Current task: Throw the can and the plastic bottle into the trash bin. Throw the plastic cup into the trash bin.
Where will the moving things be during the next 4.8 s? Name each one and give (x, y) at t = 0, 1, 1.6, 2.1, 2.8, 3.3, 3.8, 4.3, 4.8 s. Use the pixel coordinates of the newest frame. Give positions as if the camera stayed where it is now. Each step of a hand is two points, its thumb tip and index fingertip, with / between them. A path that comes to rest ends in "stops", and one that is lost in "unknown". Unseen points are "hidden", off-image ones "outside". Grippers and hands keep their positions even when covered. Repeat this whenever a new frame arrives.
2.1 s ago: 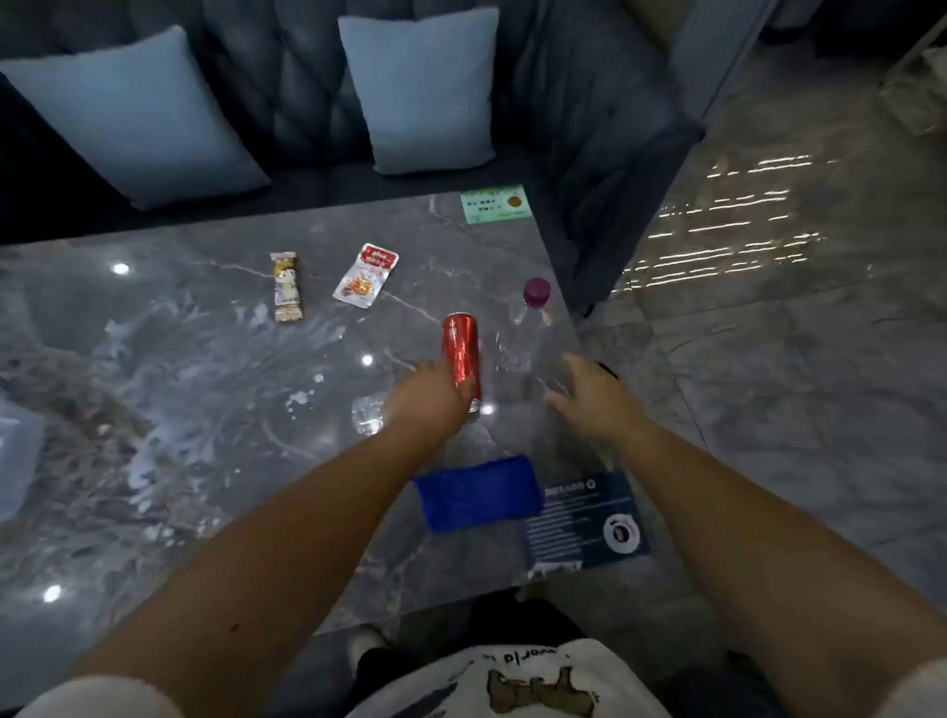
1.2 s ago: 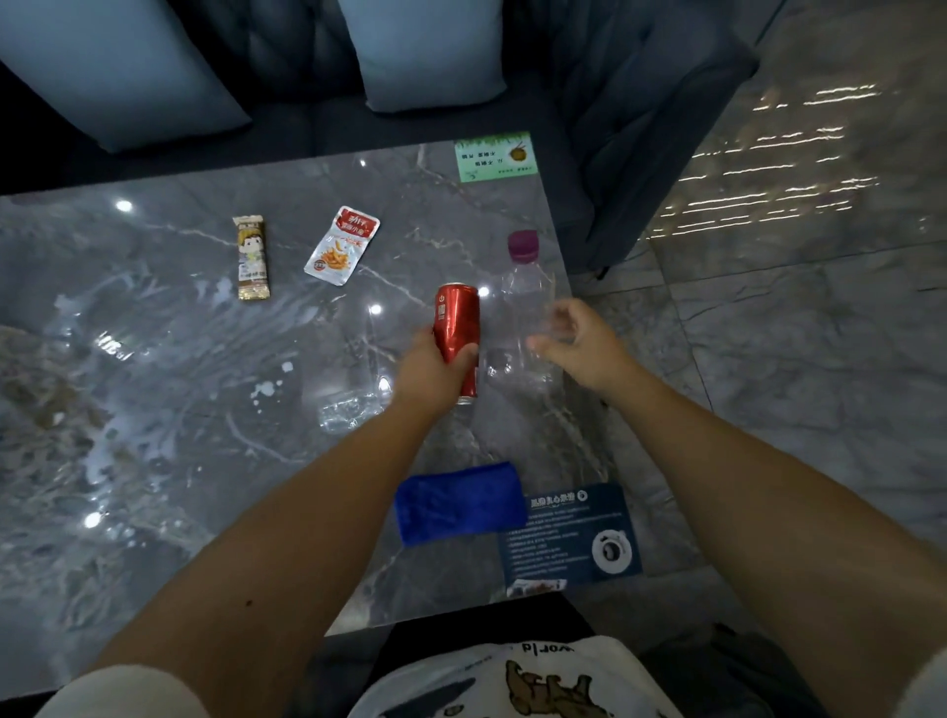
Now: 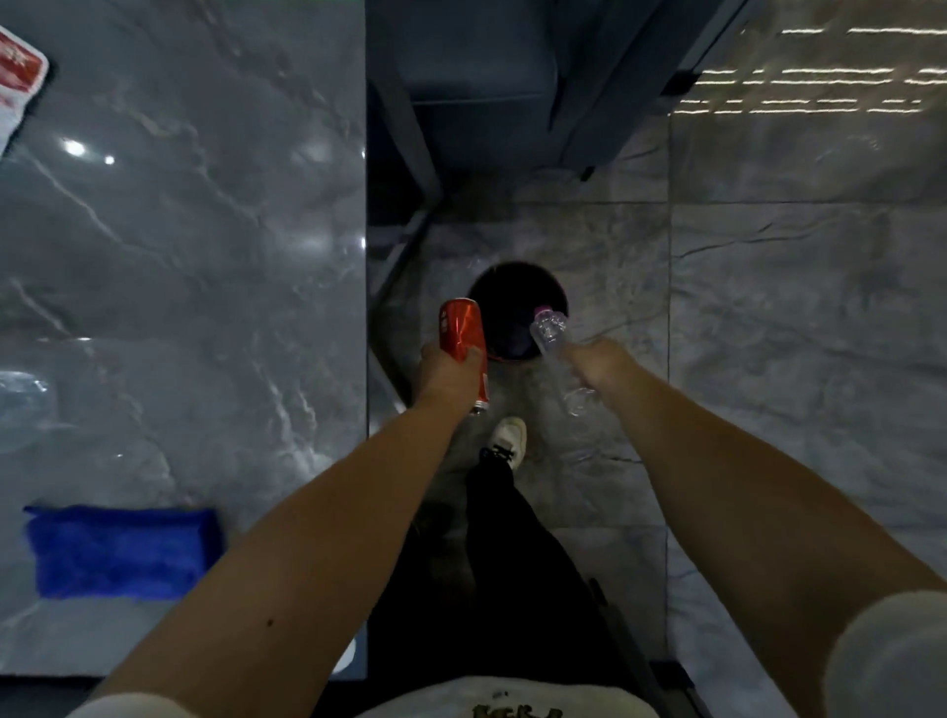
red soda can: (465, 349) (502, 324) (520, 323) stops
clear plastic cup: (21, 407) (21, 407) (21, 407) (21, 407) (21, 407) (27, 369) (450, 307) (525, 311) hidden
left hand: (473, 347)/(440, 345) (538, 325)/(505, 318) (507, 410)/(487, 392) (320, 542)/(318, 499) (160, 572)/(144, 516) (161, 571)/(143, 512) (168, 552)/(146, 496) (165, 550)/(140, 495) (167, 554)/(147, 497)
right hand: (550, 346)/(564, 365) (608, 420)/(615, 412) (598, 400)/(606, 389) (455, 444)/(458, 383) (17, 430)/(27, 347) outside (407, 352)/(454, 313) (504, 335)/(563, 284) (487, 367)/(533, 333)

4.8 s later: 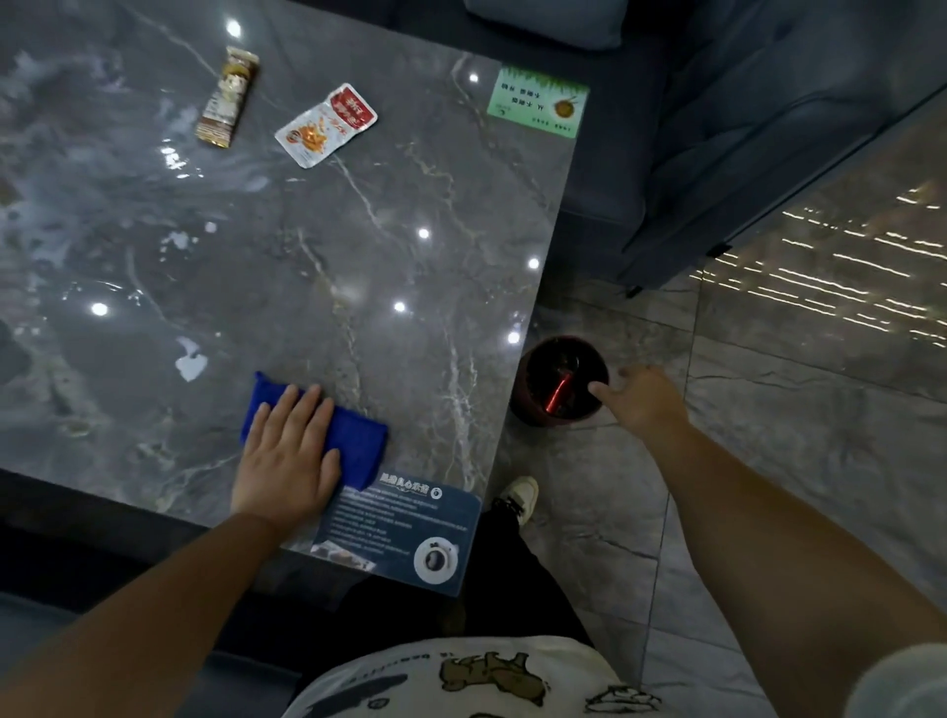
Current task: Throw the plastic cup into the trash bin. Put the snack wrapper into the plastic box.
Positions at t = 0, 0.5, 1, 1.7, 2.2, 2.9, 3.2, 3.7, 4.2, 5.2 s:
left hand: (336, 448)/(323, 406) (328, 437)/(322, 399) (217, 457)/(213, 411) (66, 626)/(45, 592) outside outside outside outside outside outside
right hand: (590, 384)/(620, 373) (529, 371)/(551, 350) (305, 402)/(316, 355) (159, 525)/(142, 474) outside outside outside outside outside outside

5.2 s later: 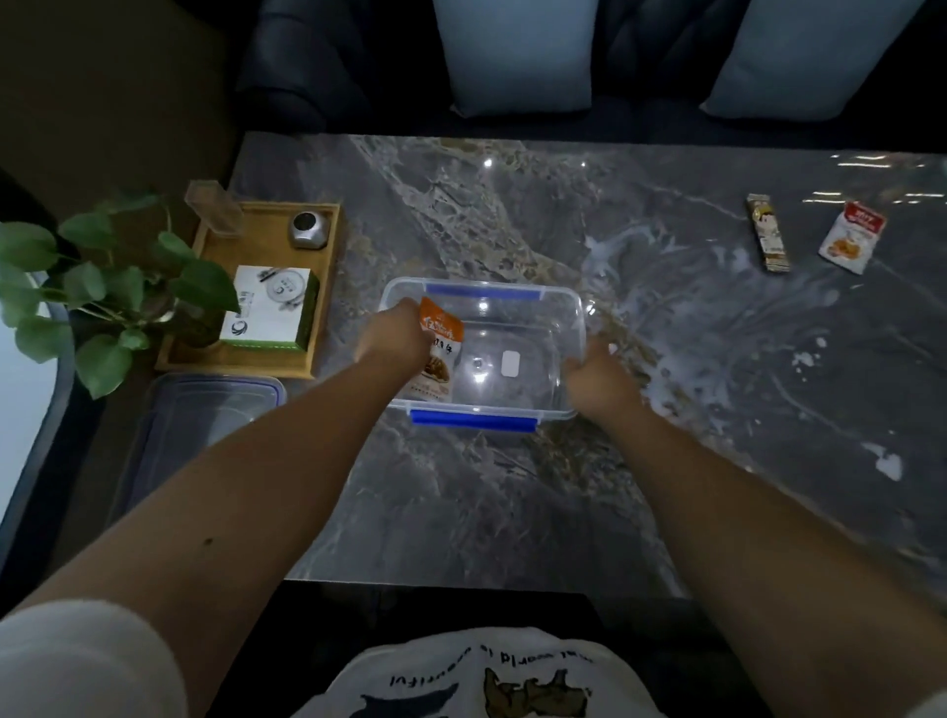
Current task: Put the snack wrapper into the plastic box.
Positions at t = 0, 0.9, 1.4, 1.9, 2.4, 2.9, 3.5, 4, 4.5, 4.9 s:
red and white snack packet: (852, 237) (852, 237) (852, 237) (852, 237) (852, 237) (852, 237) (853, 232) (848, 254) (868, 248) (797, 298)
gold snack bar wrapper: (767, 232) (767, 232) (767, 232) (767, 232) (767, 232) (767, 232) (769, 234) (751, 234) (748, 243) (694, 305)
left hand: (427, 328)/(416, 315) (442, 364)/(438, 361) (435, 359)/(425, 356) (530, 370)/(523, 342) (644, 381)/(632, 351) (756, 314)/(729, 294) (776, 217)/(737, 217) (755, 225)/(738, 217) (755, 223)/(739, 230) (693, 284)/(680, 277)
right hand: (566, 354)/(578, 346) (561, 347)/(570, 341) (554, 347)/(562, 347) (573, 371)/(586, 332) (714, 402)/(732, 375) (857, 337)/(861, 326) (861, 232)/(876, 237) (845, 236)/(856, 239) (871, 226)/(888, 224) (808, 269)/(808, 265)

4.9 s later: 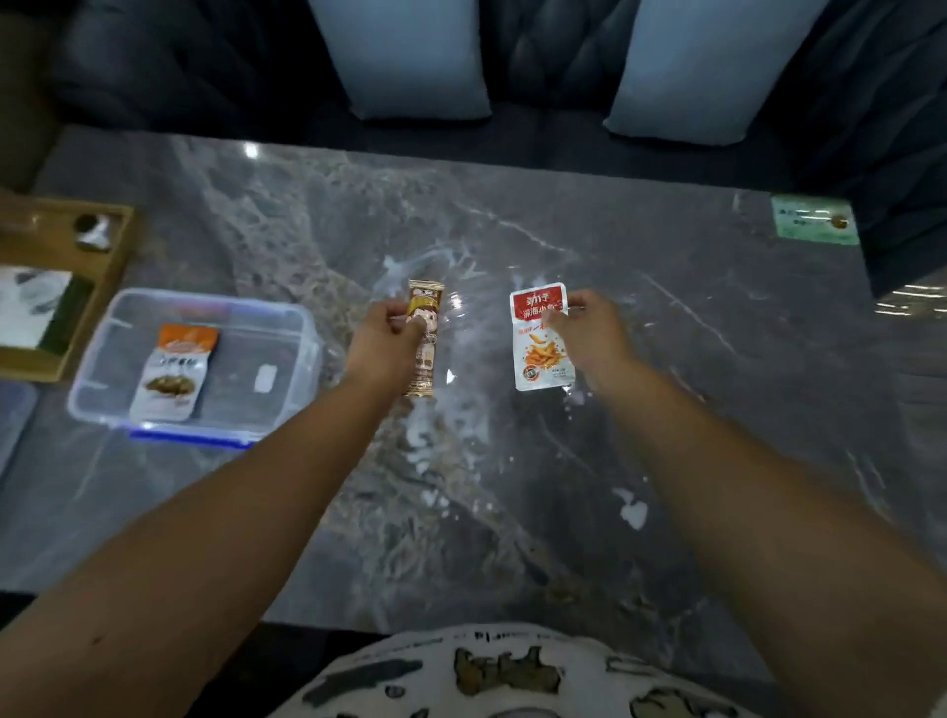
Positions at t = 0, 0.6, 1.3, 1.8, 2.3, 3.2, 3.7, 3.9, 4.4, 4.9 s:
red and white snack packet: (542, 338) (280, 374) (220, 379) (221, 379) (180, 353) stops
gold snack bar wrapper: (423, 339) (153, 393) (53, 405) (55, 403) (93, 381) (270, 379) (279, 383) (278, 383) (277, 383) (267, 377)
left hand: (418, 317)/(408, 309) (140, 369)/(143, 362) (45, 380)/(48, 371) (48, 378)/(50, 369) (83, 355)/(89, 346) (269, 367)/(271, 360) (281, 364)/(269, 363) (283, 367)/(265, 373) (276, 369)/(270, 372) (266, 365)/(262, 370)
right hand: (546, 309)/(555, 304) (287, 348)/(301, 340) (237, 353)/(245, 354) (246, 359)/(265, 357) (265, 351)/(285, 348) (297, 364)/(319, 375) (291, 361)/(316, 373) (292, 362)/(317, 374) (288, 364)/(315, 379) (283, 359)/(310, 374)

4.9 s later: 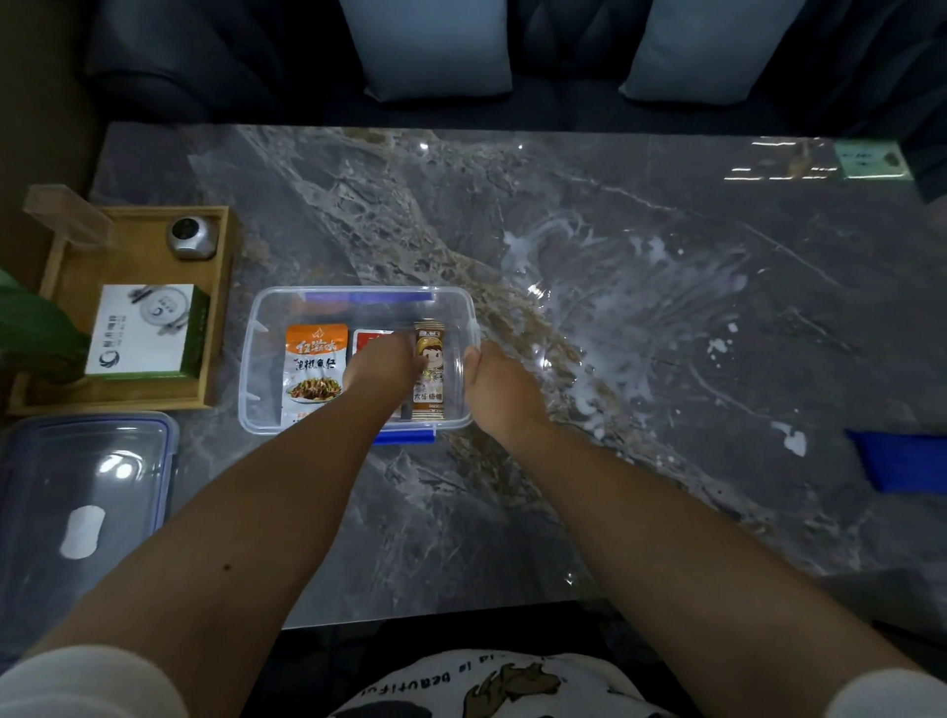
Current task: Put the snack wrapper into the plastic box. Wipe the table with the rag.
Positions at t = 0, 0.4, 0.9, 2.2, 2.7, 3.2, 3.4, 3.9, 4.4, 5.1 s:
blue rag: (901, 460) (901, 460) (901, 460) (901, 460) (903, 465) (867, 448) (789, 397) (584, 252) (496, 209) (542, 379)
left hand: (420, 356)/(413, 363) (401, 340)/(396, 360) (519, 394)/(513, 346) (878, 507)/(857, 467) (854, 528)/(830, 481) (747, 510)/(734, 468) (596, 476)/(567, 436) (483, 456)/(431, 441) stops
right hand: (470, 343)/(478, 357) (482, 349)/(493, 351) (580, 399)/(592, 344) (922, 497)/(915, 443) (893, 482)/(881, 438) (870, 403)/(849, 442) (802, 360)/(765, 386) (564, 230)/(571, 237) (478, 226)/(467, 199) (532, 414)/(511, 384)

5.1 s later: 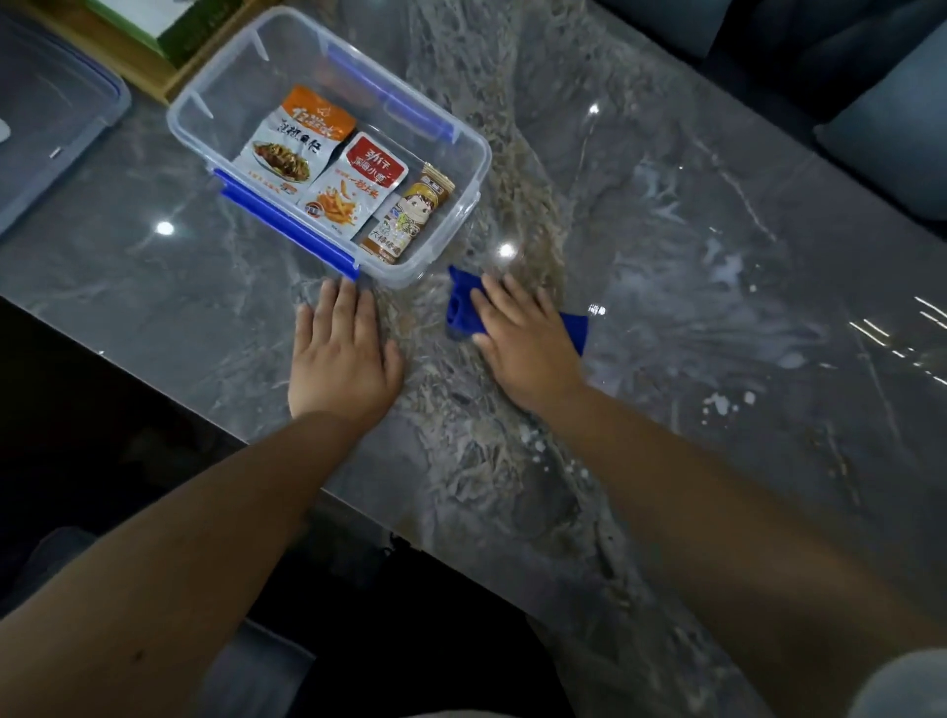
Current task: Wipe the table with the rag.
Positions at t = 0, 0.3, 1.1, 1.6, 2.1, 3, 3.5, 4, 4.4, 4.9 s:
blue rag: (516, 314) (492, 374) (487, 433) (712, 292) (696, 125) (582, 399) (533, 511) (550, 509) (729, 368) (748, 192)
left hand: (392, 336)/(359, 289) (388, 336)/(358, 289) (410, 353)/(398, 305) (488, 339)/(476, 298) (487, 339)/(474, 301) (486, 340)/(477, 299) (486, 338)/(478, 300) (552, 331)/(535, 283) stops
right hand: (479, 333)/(481, 295) (454, 399)/(456, 354) (497, 432)/(486, 410) (729, 257)/(711, 267) (686, 111)/(688, 102) (547, 417)/(544, 378) (493, 534)/(495, 486) (531, 517)/(518, 486) (744, 341)/(732, 335) (732, 191)/(731, 175)

